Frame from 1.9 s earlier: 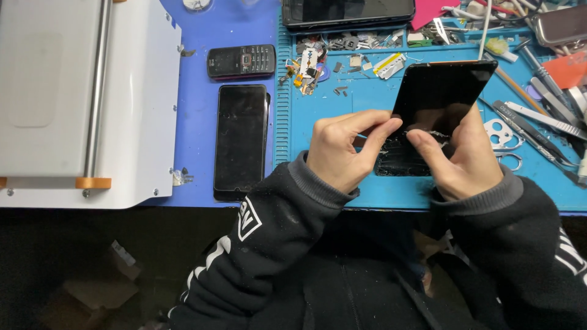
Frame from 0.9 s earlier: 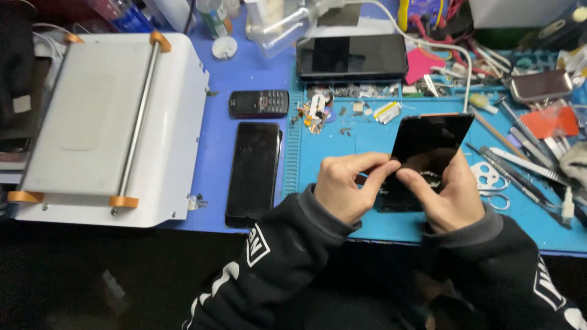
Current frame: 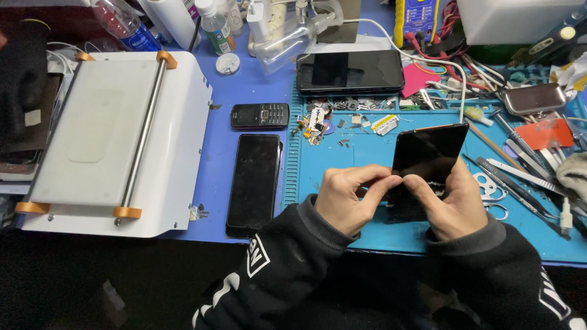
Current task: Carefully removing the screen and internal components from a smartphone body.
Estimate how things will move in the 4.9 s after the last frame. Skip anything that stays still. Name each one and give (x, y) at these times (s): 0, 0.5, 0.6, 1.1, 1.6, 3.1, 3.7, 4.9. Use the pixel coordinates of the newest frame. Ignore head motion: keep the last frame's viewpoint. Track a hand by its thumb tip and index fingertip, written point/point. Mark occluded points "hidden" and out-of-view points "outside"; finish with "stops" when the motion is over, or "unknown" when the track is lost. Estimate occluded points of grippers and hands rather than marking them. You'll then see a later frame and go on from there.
black smartphone screen panel with adhesive residue: (422, 169) (419, 171) (416, 170) (416, 168) (410, 166) (404, 176) stops
left hand: (395, 182)/(395, 177) (390, 176)/(390, 172) (389, 176)/(391, 172) (391, 176)/(391, 172) (386, 174)/(388, 171) (381, 170)/(382, 169) (379, 168)/(381, 165) (380, 167)/(380, 163)
right hand: (409, 182)/(418, 160) (410, 186)/(419, 153) (405, 185)/(417, 154) (400, 186)/(415, 148) (402, 181)/(407, 148) (407, 197)/(402, 156) (409, 193)/(399, 159) (412, 193)/(397, 162)

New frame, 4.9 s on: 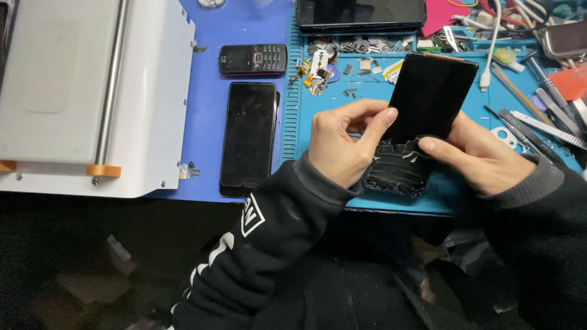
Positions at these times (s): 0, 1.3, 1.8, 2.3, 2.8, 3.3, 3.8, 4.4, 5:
black smartphone screen panel with adhesive residue: (418, 120) (415, 117) (416, 118) (418, 120) (420, 120) (419, 125) (391, 121) stops
left hand: (393, 113)/(393, 109) (391, 112)/(390, 108) (394, 114)/(392, 107) (395, 117)/(396, 108) (392, 114)/(392, 108) (391, 115)/(393, 111) (402, 121)/(399, 120) stops
right hand: (426, 145)/(411, 108) (414, 136)/(412, 99) (417, 138)/(410, 111) (431, 132)/(414, 106) (431, 149)/(419, 106) (430, 156)/(415, 112) (425, 134)/(404, 137) (425, 132)/(399, 127) (412, 134)/(396, 132)

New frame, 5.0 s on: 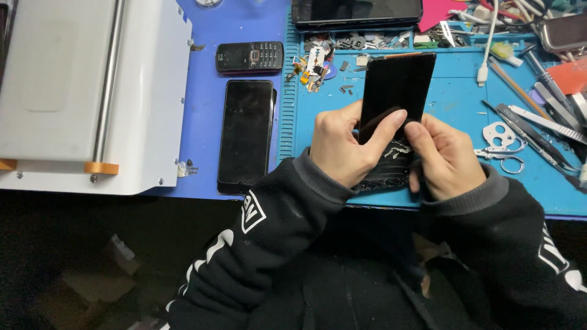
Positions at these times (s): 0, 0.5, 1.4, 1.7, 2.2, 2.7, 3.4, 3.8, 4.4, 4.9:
black smartphone screen panel with adhesive residue: (392, 117) (384, 114) (382, 112) (384, 114) (389, 114) (382, 108) (388, 115) (382, 112) stops
left hand: (400, 117)/(394, 106) (393, 111)/(387, 108) (392, 109)/(386, 104) (392, 111)/(386, 104) (399, 118)/(395, 112) (393, 108)/(385, 111) (402, 112)/(393, 109) (394, 105)/(386, 104) (390, 100)/(383, 100) (392, 102)/(386, 100)
right hand: (412, 131)/(396, 129) (430, 131)/(401, 141) (410, 148)/(400, 129) (409, 138)/(401, 130) (417, 130)/(410, 131) (411, 141)/(404, 123) (421, 130)/(416, 141) (404, 152)/(394, 128) (405, 148)/(398, 129) (405, 143)/(402, 127)

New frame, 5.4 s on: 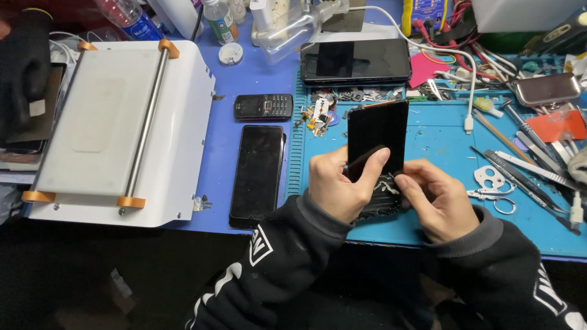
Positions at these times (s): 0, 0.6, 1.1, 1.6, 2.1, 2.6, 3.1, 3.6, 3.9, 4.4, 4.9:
right hand: (400, 185)/(396, 173) (394, 182)/(392, 174) (398, 182)/(395, 174) (398, 176)/(392, 172) (403, 182)/(398, 178) (400, 192)/(393, 173) (394, 193)/(389, 171) (392, 195)/(389, 172) (393, 187)/(391, 174) (393, 183)/(394, 175) (395, 193)/(390, 170)

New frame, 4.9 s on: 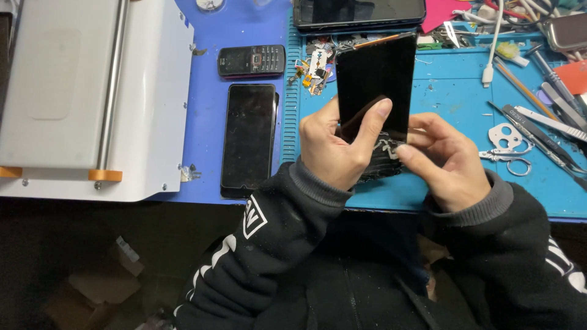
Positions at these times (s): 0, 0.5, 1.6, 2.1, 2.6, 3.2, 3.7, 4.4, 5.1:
black smartphone screen panel with adhesive residue: (375, 104) (365, 98) (364, 98) (363, 99) (365, 99) (385, 89) (387, 92) (389, 93) (394, 101)
left hand: (385, 106)/(378, 102) (373, 96)/(365, 98) (371, 97)/(366, 97) (372, 97)/(371, 96) (375, 100)/(370, 95) (392, 111)/(390, 110) (392, 111)/(387, 101) (396, 109)/(394, 101) (400, 120)/(394, 106)
right hand: (402, 152)/(398, 125) (394, 153)/(389, 133) (397, 151)/(389, 131) (405, 152)/(396, 135) (394, 151)/(392, 129) (421, 124)/(406, 129) (407, 135)/(396, 123) (417, 134)/(403, 120) (416, 130)/(404, 138)

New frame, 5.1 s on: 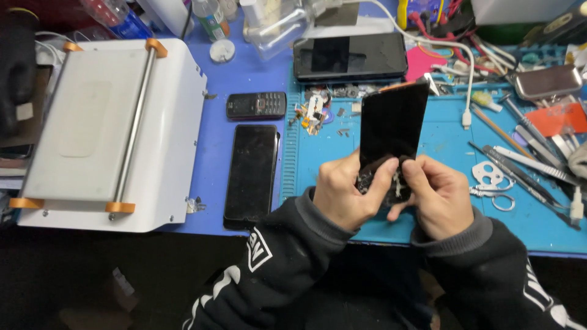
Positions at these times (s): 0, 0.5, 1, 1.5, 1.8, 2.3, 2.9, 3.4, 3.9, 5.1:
black smartphone screen panel with adhesive residue: (388, 147) (382, 140) (375, 138) (368, 136) (376, 139) (377, 140) (383, 142) (366, 133) (373, 140) (375, 138)
left hand: (393, 164)/(387, 152) (390, 163)/(386, 152) (383, 156)/(377, 151) (376, 154)/(371, 149) (383, 158)/(378, 148) (383, 159)/(377, 148) (388, 164)/(381, 152) (374, 151)/(368, 149) (376, 156)/(374, 148) (379, 157)/(374, 150)
right hand: (410, 171)/(400, 179) (421, 172)/(400, 176) (402, 186)/(387, 166) (398, 183)/(386, 170) (406, 174)/(398, 174) (413, 174)/(400, 182) (408, 170)/(401, 182) (394, 188)/(385, 171) (398, 183)/(389, 175) (399, 182)/(389, 178)

